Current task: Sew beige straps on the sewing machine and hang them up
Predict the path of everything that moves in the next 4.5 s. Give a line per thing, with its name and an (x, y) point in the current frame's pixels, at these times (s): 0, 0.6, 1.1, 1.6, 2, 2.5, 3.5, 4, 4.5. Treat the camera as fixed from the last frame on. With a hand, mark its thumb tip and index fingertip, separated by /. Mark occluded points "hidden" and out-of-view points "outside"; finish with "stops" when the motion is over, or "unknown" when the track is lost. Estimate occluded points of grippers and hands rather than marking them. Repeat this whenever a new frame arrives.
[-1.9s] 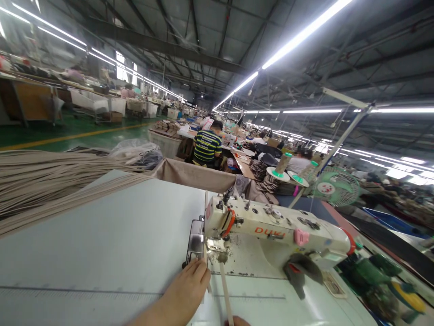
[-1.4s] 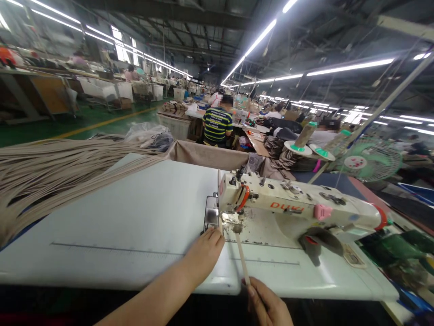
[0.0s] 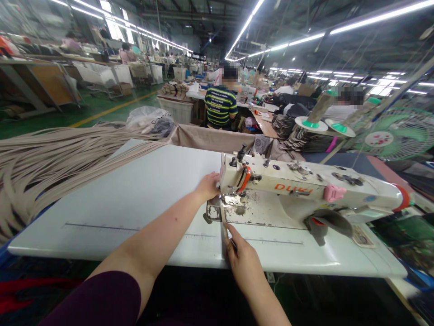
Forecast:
beige strap: (221, 165) (220, 165) (219, 165) (205, 165) (187, 171) (175, 178) (151, 178) hidden hidden
beige strap: (225, 228) (224, 222) (224, 220) (225, 215) (213, 203) (201, 197) (222, 205) (223, 197) (223, 200)
small dark thread snips: (231, 238) (231, 231) (230, 228) (235, 230) (207, 218) (196, 212) (223, 235) stops
right hand: (229, 239)/(224, 223) (228, 230)/(224, 218) (227, 227)/(225, 216) (228, 226)/(227, 220) (207, 215)/(201, 222) (197, 208)/(193, 218) (226, 234)/(224, 217) stops

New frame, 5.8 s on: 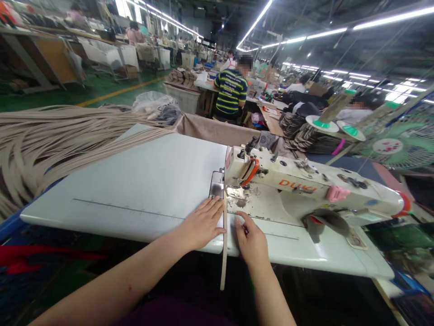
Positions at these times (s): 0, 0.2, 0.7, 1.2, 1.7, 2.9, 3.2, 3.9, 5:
beige strap: (224, 231) (224, 226) (225, 209) (224, 195) (225, 183) (225, 164) (223, 165) (211, 160) (193, 192)
small dark thread snips: (244, 230) (243, 230) (241, 233) (241, 234) (240, 234) (239, 233) (238, 234) (238, 234) (260, 245)
left hand: (226, 231)/(226, 205) (227, 232)/(225, 204) (227, 232)/(225, 204) (226, 231)/(225, 205) (224, 220)/(224, 199) (224, 184)/(229, 183) (228, 182)/(234, 179) (219, 189)/(219, 190) (219, 223)/(226, 207)
right hand: (238, 221)/(236, 214) (239, 221)/(236, 217) (236, 223)/(234, 222) (235, 223)/(233, 222) (236, 223)/(233, 224) (236, 223)/(234, 225) (236, 223)/(234, 225) (236, 224)/(234, 225) (253, 232)/(246, 231)

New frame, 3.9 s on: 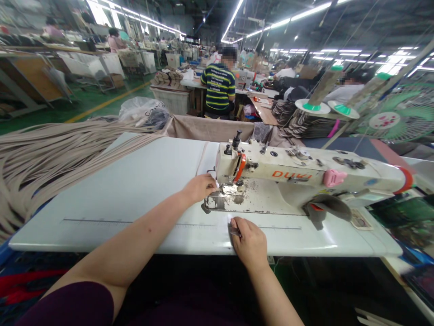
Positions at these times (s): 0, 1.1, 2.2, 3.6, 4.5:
beige strap: (202, 159) (187, 195) (178, 194) (219, 235) (215, 243)
beige strap: hidden hidden outside (361, 309) (334, 268)
small dark thread snips: (237, 232) (259, 240) hidden hidden hidden
left hand: (214, 188)/(215, 189) (218, 223)/(223, 206) (223, 223)/(222, 219) (219, 224)/(223, 221) (215, 214)/(224, 210)
right hand: (234, 222)/(233, 223) (251, 229)/(244, 229) outside (358, 299)/(346, 297) (310, 261)/(305, 257)

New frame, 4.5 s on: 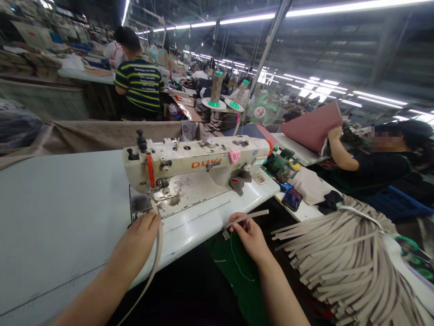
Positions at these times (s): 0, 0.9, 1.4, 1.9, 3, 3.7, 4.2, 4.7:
beige strap: (157, 255) (165, 250) (165, 237) (151, 204) (139, 177) (138, 165) stops
beige strap: (247, 216) (211, 219) (195, 215) (196, 210) (192, 213) (173, 220) (158, 218) (157, 213)
small dark thread snips: hidden hidden hidden hidden hidden (186, 235) (167, 226) (166, 222)
left hand: (149, 226)/(160, 216) (153, 224)/(160, 216) (155, 222)/(160, 217) (156, 221)/(160, 216) (151, 213)/(156, 204) (143, 195)/(148, 187) unknown
right hand: (234, 220)/(232, 219) (205, 236)/(207, 238) (195, 233)/(197, 229) (195, 227)/(199, 219) (192, 230)/(194, 224) (174, 232)/(176, 235) (163, 228)/(158, 216) (161, 224)/(157, 213)

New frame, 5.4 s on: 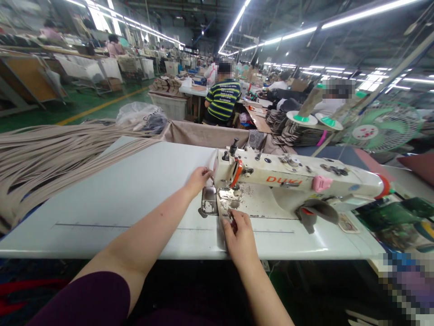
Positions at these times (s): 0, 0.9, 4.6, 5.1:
beige strap: (213, 163) (172, 175) hidden hidden
beige strap: (220, 211) (202, 194) (221, 208) (221, 206)
small dark thread snips: (233, 222) (197, 208) (216, 229) (215, 223)
left hand: (213, 171)/(211, 175) (181, 206)/(178, 204) unknown
right hand: (227, 218)/(227, 210) (196, 204)/(192, 213) (219, 231)/(223, 215) (217, 225)/(219, 210)

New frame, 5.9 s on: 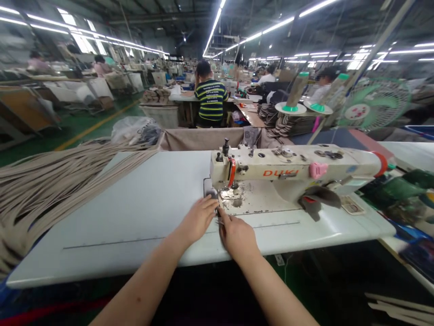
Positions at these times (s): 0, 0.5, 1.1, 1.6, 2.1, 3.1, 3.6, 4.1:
beige strap: (220, 203) (219, 198) (214, 186) (212, 170) (203, 166) (196, 182) (179, 191) (171, 204)
small dark thread snips: (221, 225) (223, 227) (223, 227) (225, 226) (224, 227) (233, 225) hidden hidden
left hand: (213, 213)/(220, 203) (214, 209)/(220, 200) (214, 200)/(219, 196) (217, 187)/(221, 183) (214, 192)/(215, 192) (222, 211)/(223, 207) (228, 228)/(224, 210) (225, 225)/(226, 217)
right hand: (224, 225)/(220, 209) (227, 228)/(222, 213) (227, 227)/(222, 214) (228, 227)/(224, 216) (228, 227)/(223, 216) (233, 225)/(226, 218) unknown

